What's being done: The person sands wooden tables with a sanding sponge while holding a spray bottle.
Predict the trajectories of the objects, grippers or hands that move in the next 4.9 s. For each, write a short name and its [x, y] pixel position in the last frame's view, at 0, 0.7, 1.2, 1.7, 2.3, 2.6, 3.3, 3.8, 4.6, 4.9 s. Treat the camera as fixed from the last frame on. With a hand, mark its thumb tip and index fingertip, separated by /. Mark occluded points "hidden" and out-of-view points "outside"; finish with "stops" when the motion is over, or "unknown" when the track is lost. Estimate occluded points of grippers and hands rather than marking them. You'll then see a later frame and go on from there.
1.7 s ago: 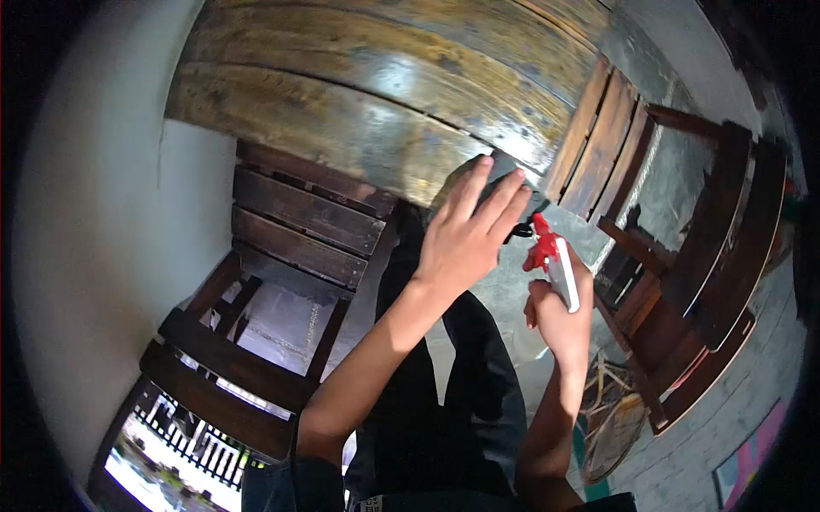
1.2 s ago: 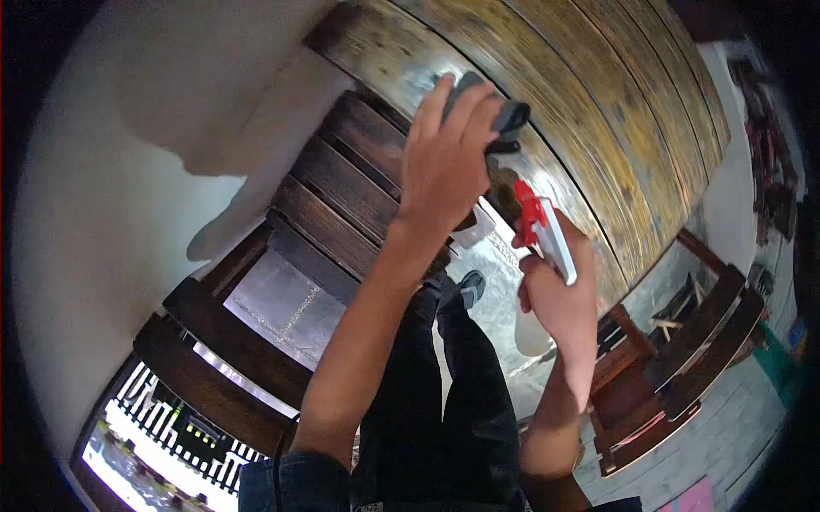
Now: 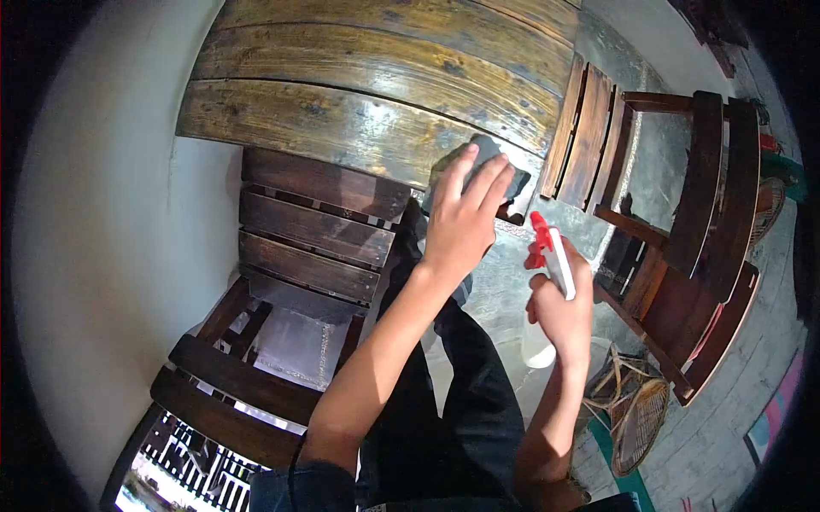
dark gray sanding sponge: [484, 169] [219, 81] [229, 31] [496, 70] [389, 4] outside outside [547, 39] outside outside
white spray bottle with red nozzle: [552, 274] [265, 89] [302, 23] [607, 119] [494, 13] outside [541, 20] [630, 66] outside outside
left hand: [491, 203]/[509, 171] [222, 86]/[217, 61] [230, 32]/[227, 14] [505, 98]/[521, 66] [395, 21]/outside outside outside [556, 55]/[561, 37] outside outside
right hand: [541, 279]/[536, 245] [250, 101]/[252, 84] [279, 32]/[294, 20] [603, 125]/[591, 100] [485, 19]/[467, 9] outside [536, 24]/[511, 3] [625, 70]/[605, 52] outside outside

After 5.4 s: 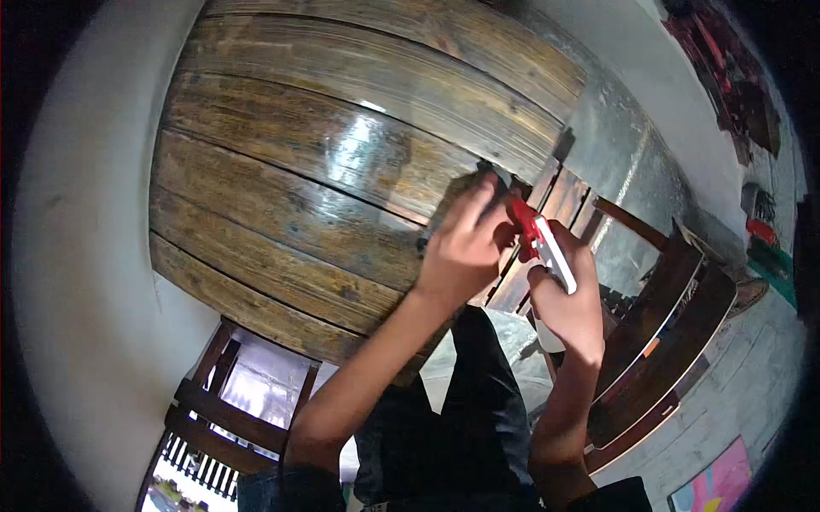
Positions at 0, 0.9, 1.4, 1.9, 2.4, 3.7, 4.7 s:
dark gray sanding sponge: [477, 205] [183, 122] [341, 168] [505, 221] [305, 107] [527, 145] [411, 88]
white spray bottle with red nozzle: [550, 264] [261, 196] [437, 253] [579, 305] [375, 119] [594, 223] [517, 171]
left hand: [499, 234]/[514, 201] [183, 131]/[177, 111] [351, 194]/[360, 159] [519, 252]/[529, 222] [313, 132]/[309, 96] [549, 179]/[564, 142] [417, 115]/[439, 73]
right hand: [536, 269]/[530, 223] [259, 208]/[255, 178] [431, 271]/[421, 226] [575, 313]/[572, 288] [361, 131]/[353, 91] [581, 225]/[593, 186] [503, 176]/[502, 143]

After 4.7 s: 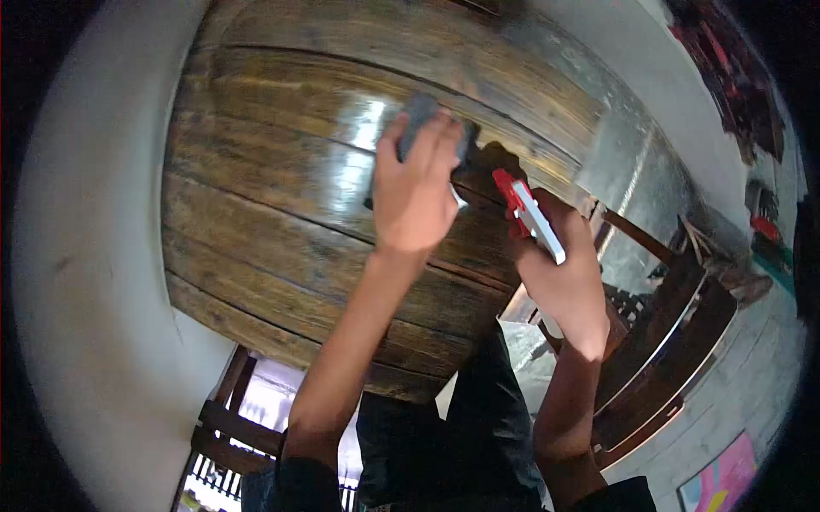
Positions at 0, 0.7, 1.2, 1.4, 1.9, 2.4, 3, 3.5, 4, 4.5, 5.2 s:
dark gray sanding sponge: [428, 138] [446, 120] [180, 77] [201, 12] [441, 17] [517, 67] [259, 11] [579, 100] [430, 30] [186, 51] [410, 13]
white spray bottle with red nozzle: [537, 233] [546, 227] [222, 32] [272, 3] [592, 158] [619, 182] [447, 37] [648, 204] [543, 109] outside [584, 137]
left hand: [435, 166]/[457, 123] [452, 157]/[466, 114] [174, 80]/[169, 69] [193, 21]/[186, 9] [445, 31]/[462, 4] [525, 84]/[544, 60] [262, 4]/outside [586, 130]/[608, 99] [439, 51]/[443, 14] [185, 57]/[171, 44] [429, 19]/[432, 1]
right hand: [523, 239]/[522, 203] [531, 233]/[534, 185] [195, 47]/[216, 36] [242, 16]/[264, 8] [576, 152]/[578, 118] [610, 172]/[614, 132] [416, 30]/[433, 7] [645, 191]/[644, 162] [527, 96]/[528, 69] outside/[222, 3] [571, 127]/[574, 89]

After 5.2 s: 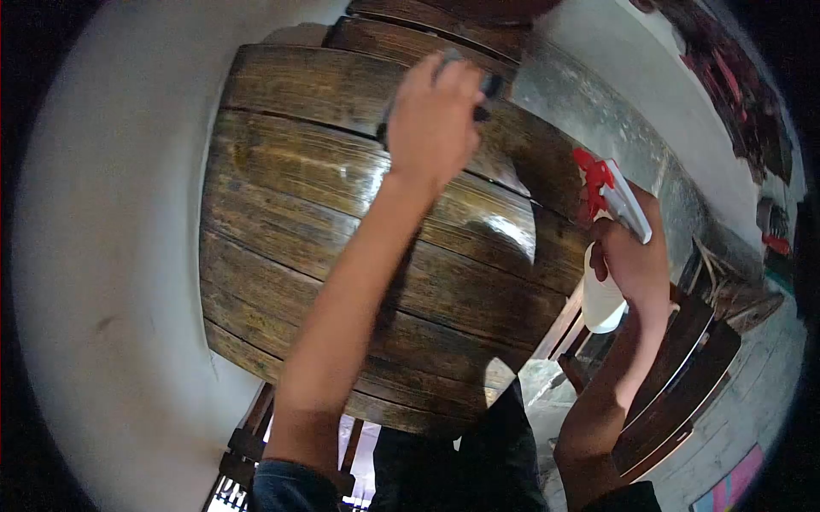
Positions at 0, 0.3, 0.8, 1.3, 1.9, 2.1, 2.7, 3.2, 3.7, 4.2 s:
dark gray sanding sponge: [451, 92] [599, 178] [496, 141] [237, 90] [531, 152] [579, 182] [285, 152] [262, 161] [574, 250] [354, 229]
white spray bottle with red nozzle: [610, 230] [636, 283] [589, 262] [309, 129] [636, 271] [646, 294] [422, 240] [423, 264] [616, 329] [462, 332]
left hand: [470, 100]/[473, 79] [616, 195]/[627, 174] [496, 162]/[517, 122] [237, 106]/[222, 80] [538, 180]/[553, 139] [585, 205]/[607, 174] [289, 173]/[280, 133] [266, 163]/[260, 136] [578, 276]/[602, 251] [355, 261]/[362, 220]
right hand: [600, 223]/[604, 179] [633, 273]/[641, 244] [579, 252]/[585, 207] [272, 138]/[301, 120] [625, 266]/[630, 227] [641, 287]/[648, 257] [397, 244]/[402, 203] [407, 268]/[402, 218] [608, 326]/[618, 298] [448, 335]/[447, 297]

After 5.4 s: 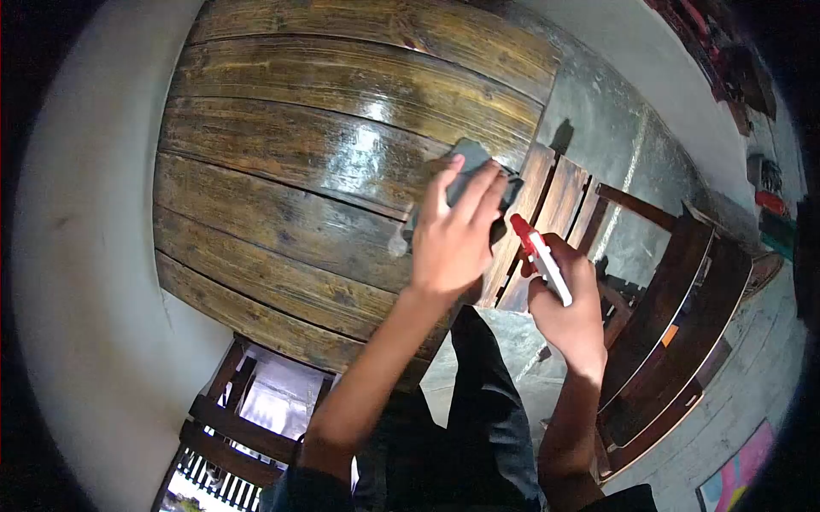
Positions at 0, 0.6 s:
dark gray sanding sponge: [469, 184] [236, 186]
white spray bottle with red nozzle: [546, 271] [293, 269]
left hand: [483, 214]/[500, 179] [248, 213]/[242, 178]
right hand: [541, 277]/[533, 246] [290, 284]/[282, 264]

